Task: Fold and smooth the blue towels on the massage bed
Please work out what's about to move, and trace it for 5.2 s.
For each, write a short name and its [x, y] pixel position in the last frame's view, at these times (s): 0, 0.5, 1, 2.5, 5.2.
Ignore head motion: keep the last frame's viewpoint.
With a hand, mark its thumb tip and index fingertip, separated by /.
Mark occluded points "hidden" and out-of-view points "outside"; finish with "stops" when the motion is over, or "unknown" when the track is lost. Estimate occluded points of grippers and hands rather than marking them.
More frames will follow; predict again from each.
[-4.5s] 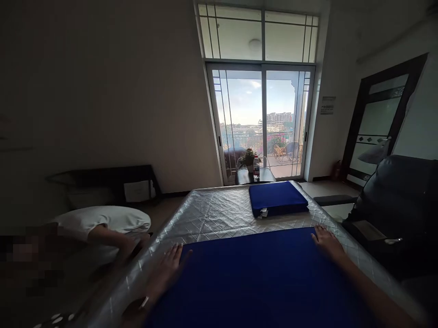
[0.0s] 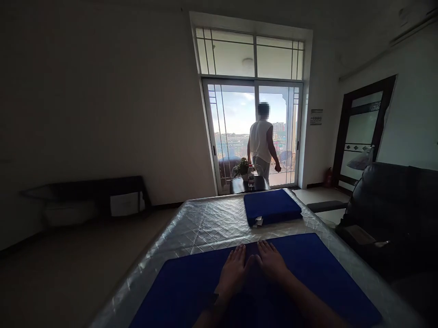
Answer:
left hand: [251, 259]/[246, 247] [181, 272]/[177, 259] [247, 264]/[246, 250] [181, 286]/[188, 272] [247, 261]/[251, 249]
right hand: [256, 256]/[257, 243] [310, 241]/[310, 233] [256, 260]/[254, 246] [302, 256]/[296, 244] [256, 257]/[251, 243]

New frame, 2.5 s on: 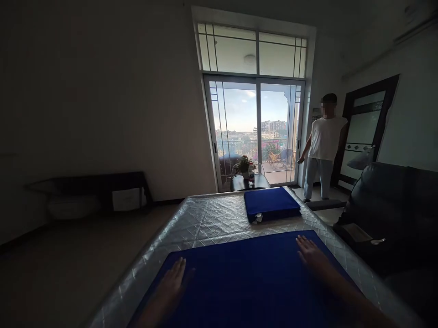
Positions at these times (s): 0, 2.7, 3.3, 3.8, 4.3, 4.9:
left hand: [184, 277]/[190, 265] [247, 255]/[251, 245] [252, 255]/[246, 244] [209, 256]/[204, 246] [178, 265]/[173, 254] [243, 250]/[238, 240]
right hand: [300, 252]/[295, 240] [255, 252]/[251, 239] [249, 255]/[245, 240] [285, 243]/[287, 234] [312, 240]/[313, 231] [251, 249]/[252, 237]

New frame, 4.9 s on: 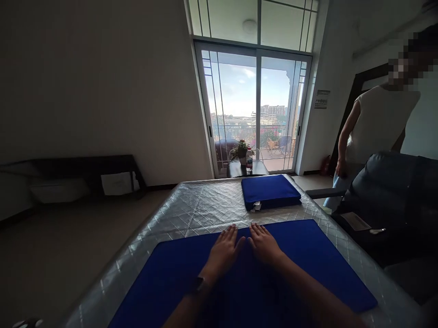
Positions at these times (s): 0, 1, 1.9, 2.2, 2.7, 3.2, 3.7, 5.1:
left hand: [241, 241]/[235, 229] [177, 250]/[170, 239] [249, 241]/[245, 229] [226, 245]/[228, 234] unknown
right hand: [250, 239]/[250, 227] [305, 229]/[307, 220] [244, 242]/[242, 229] [262, 238]/[262, 226] [307, 229]/[307, 220] [308, 229]/[308, 220] [246, 245]/[242, 231] [267, 241]/[265, 228]

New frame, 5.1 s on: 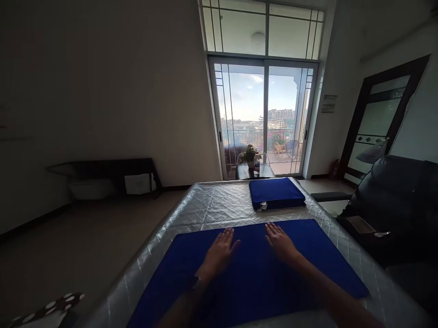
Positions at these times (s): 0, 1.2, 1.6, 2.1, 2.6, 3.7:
left hand: [229, 243]/[226, 231] [200, 238]/[192, 233] [256, 234]/[251, 224] [250, 239]/[246, 228] [185, 247]/[183, 237] [199, 239]/[192, 233]
right hand: [272, 236]/[270, 225] [309, 227]/[309, 220] [290, 229]/[288, 219] [256, 236]/[256, 225] [312, 226]/[312, 220] [317, 228]/[317, 221]

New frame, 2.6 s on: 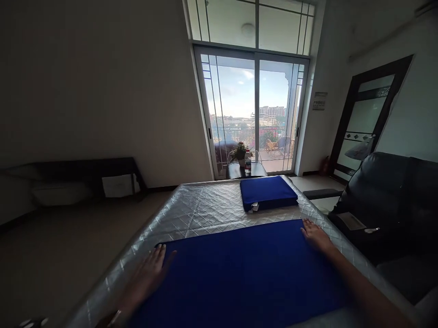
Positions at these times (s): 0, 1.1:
left hand: [168, 258]/[165, 247] [183, 249]/[176, 241]

